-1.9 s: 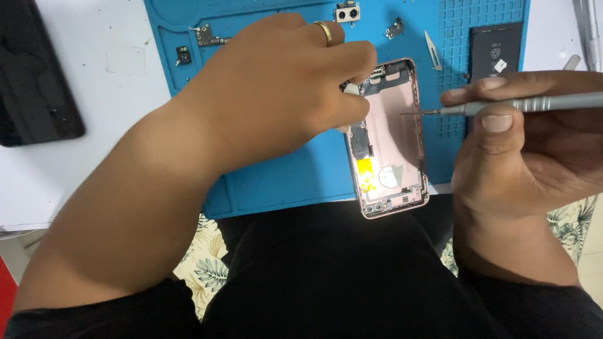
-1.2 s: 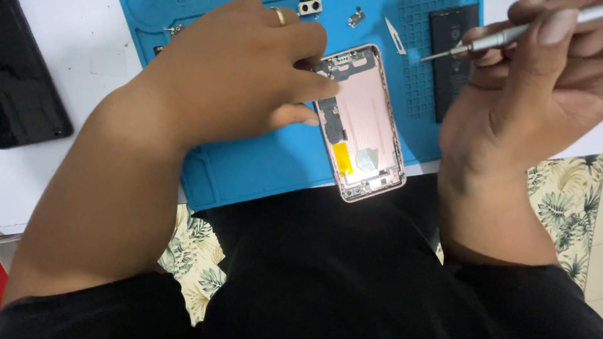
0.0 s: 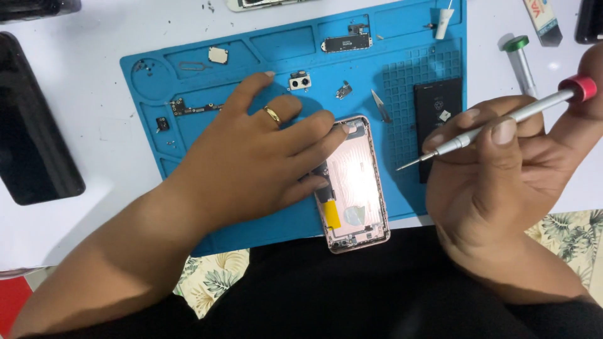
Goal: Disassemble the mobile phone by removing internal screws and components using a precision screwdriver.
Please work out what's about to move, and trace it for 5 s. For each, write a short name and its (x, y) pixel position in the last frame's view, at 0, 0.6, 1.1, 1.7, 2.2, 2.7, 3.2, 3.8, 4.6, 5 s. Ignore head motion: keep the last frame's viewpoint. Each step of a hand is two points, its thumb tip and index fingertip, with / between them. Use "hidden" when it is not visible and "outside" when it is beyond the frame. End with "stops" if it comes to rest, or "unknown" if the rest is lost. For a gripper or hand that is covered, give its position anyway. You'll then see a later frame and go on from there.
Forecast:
silver precision screwdriver with red cap: (497, 125) (502, 116) (445, 121) (444, 119) (443, 122) (443, 123) stops
left hand: (323, 182)/(339, 132) (323, 177)/(345, 120) (326, 170)/(345, 121) (328, 170)/(347, 120) (329, 176)/(347, 122) (329, 175)/(347, 122) (329, 176)/(346, 121) (333, 174)/(349, 121) (335, 167)/(350, 121) (333, 165)/(349, 121)
right hand: (535, 116)/(591, 88) (490, 113)/(524, 93) (397, 120)/(429, 104) (393, 114)/(417, 111) (394, 115)/(417, 113) (391, 117)/(415, 112) stops

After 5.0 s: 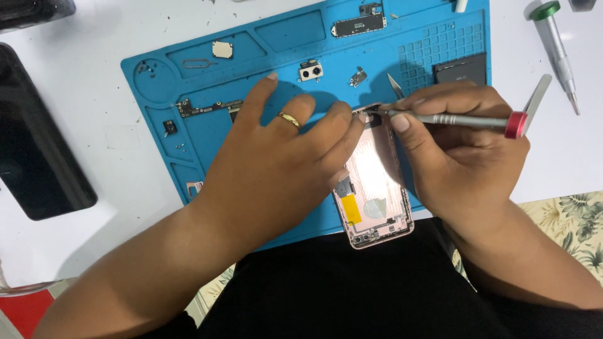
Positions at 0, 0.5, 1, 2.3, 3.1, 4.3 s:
silver precision screwdriver with red cap: (450, 120) (455, 112) (457, 110) (460, 109) (456, 114) (572, 127)
left hand: (339, 167)/(353, 120) (340, 167)/(355, 117) (343, 162)/(356, 116) (343, 167)/(358, 118) (339, 175)/(357, 121) (325, 148)/(324, 121)
right hand: (394, 114)/(420, 109) (398, 116)/(423, 106) (400, 114)/(424, 103) (403, 111)/(429, 104) (403, 112)/(429, 105) (526, 86)/(572, 39)

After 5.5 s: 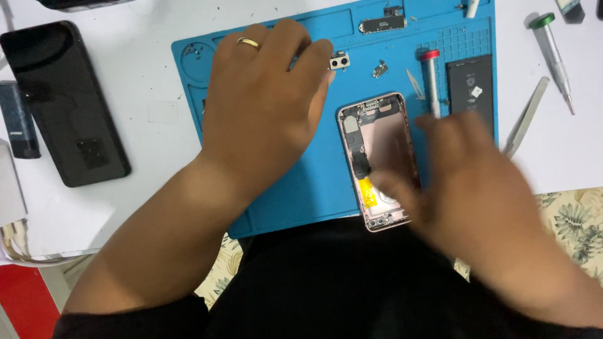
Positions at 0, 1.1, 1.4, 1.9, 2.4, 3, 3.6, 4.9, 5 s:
rose gold phone housing: (379, 162) (381, 154) (380, 153) (375, 158) (369, 154) stops
black rectangular vibration motor: (383, 24) (383, 24) (383, 24) (383, 24) (383, 24) (382, 23) (489, 4) (370, 120) (366, 120)
left hand: (326, 68)/(320, 60) (344, 109)/(354, 87) (349, 108)/(361, 87) (346, 118)/(358, 99) (348, 120)/(349, 108) (345, 111)/(342, 110) (360, 108)/(352, 83) (375, 102)/(372, 107) (367, 95)/(362, 106)
right hand: (377, 171)/(422, 125) (371, 183)/(419, 106) (402, 174)/(419, 107) (393, 176)/(405, 118) (396, 35)/(390, 2) (384, 31)/(378, 17) (508, 9)/(476, 7) (385, 117)/(373, 122) (380, 115)/(367, 121)

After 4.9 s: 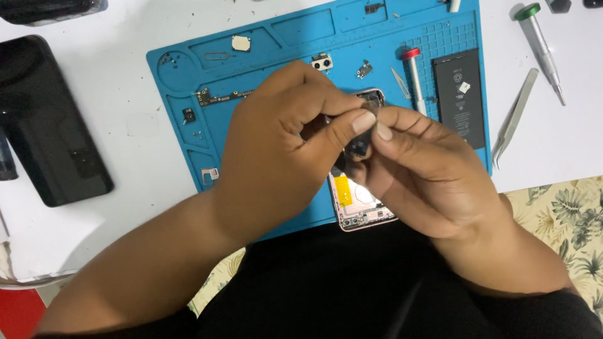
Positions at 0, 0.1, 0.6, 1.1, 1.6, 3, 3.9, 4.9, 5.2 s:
silver precision screwdriver with red cap: (416, 92) (416, 92) (416, 92) (416, 92) (416, 92) (496, 76) (457, 71) stops
black rectangular vibration motor: (361, 135) (358, 134) (429, 86) (362, 115) stops
left hand: (365, 117)/(362, 121) (357, 110)/(352, 120) (323, 77)/(323, 91) (319, 99)/(323, 102) (311, 113)/(322, 129) (342, 155)/(340, 145) (341, 157)/(338, 148) (343, 155)/(344, 142) (342, 152)/(344, 141)
right hand: (377, 131)/(364, 137) (371, 128)/(358, 135) (423, 99)/(413, 89) (355, 117)/(357, 102) (369, 119)/(366, 107) (485, 73)/(481, 74) (416, 72)/(523, 12) (423, 74)/(523, 20) (421, 75)/(524, 18)

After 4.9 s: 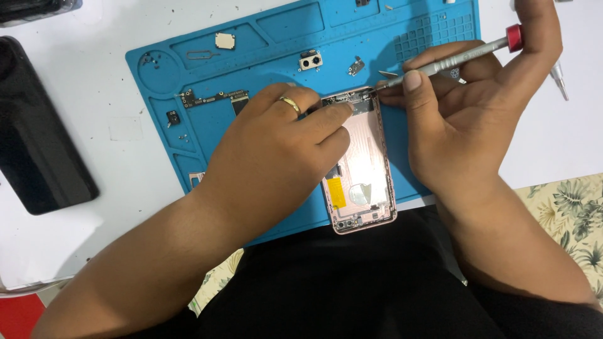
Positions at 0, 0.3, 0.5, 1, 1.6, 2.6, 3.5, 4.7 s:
silver precision screwdriver with red cap: (449, 62) (449, 62) (451, 62) (448, 63) (451, 66) (460, 65) (468, 68) (398, 104)
left hand: (334, 149)/(335, 136) (333, 146)/(335, 134) (332, 149)/(335, 134) (333, 150)/(335, 135) (333, 145)/(335, 134) (334, 148)/(335, 138) (335, 113)/(324, 116) (293, 114)/(308, 118)
right hand: (415, 64)/(516, 4) (413, 65)/(517, 2) (414, 65)/(518, 1) (413, 66)/(511, 4) (411, 70)/(508, 9) (422, 66)/(543, 3) (416, 71)/(533, 7) (370, 114)/(447, 43)

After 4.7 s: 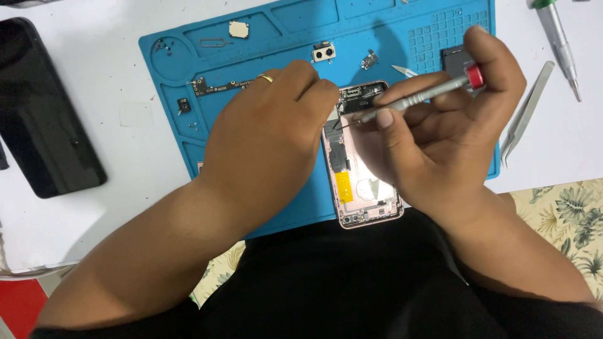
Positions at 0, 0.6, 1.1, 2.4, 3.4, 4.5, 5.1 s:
silver precision screwdriver with red cap: (415, 99) (448, 100) (446, 103) (451, 105) (432, 79) (424, 84) (427, 92)
left hand: (307, 107)/(322, 111) (347, 136)/(344, 126) (346, 133)/(336, 134) (347, 132)/(344, 128) (343, 171)/(353, 119) (346, 170)/(352, 115) (349, 173)/(351, 114)
right hand: (384, 109)/(467, 38) (419, 98)/(543, 39) (418, 102)/(542, 44) (419, 107)/(547, 46) (403, 81)/(489, 28) (406, 102)/(497, 53) (406, 114)/(508, 68)

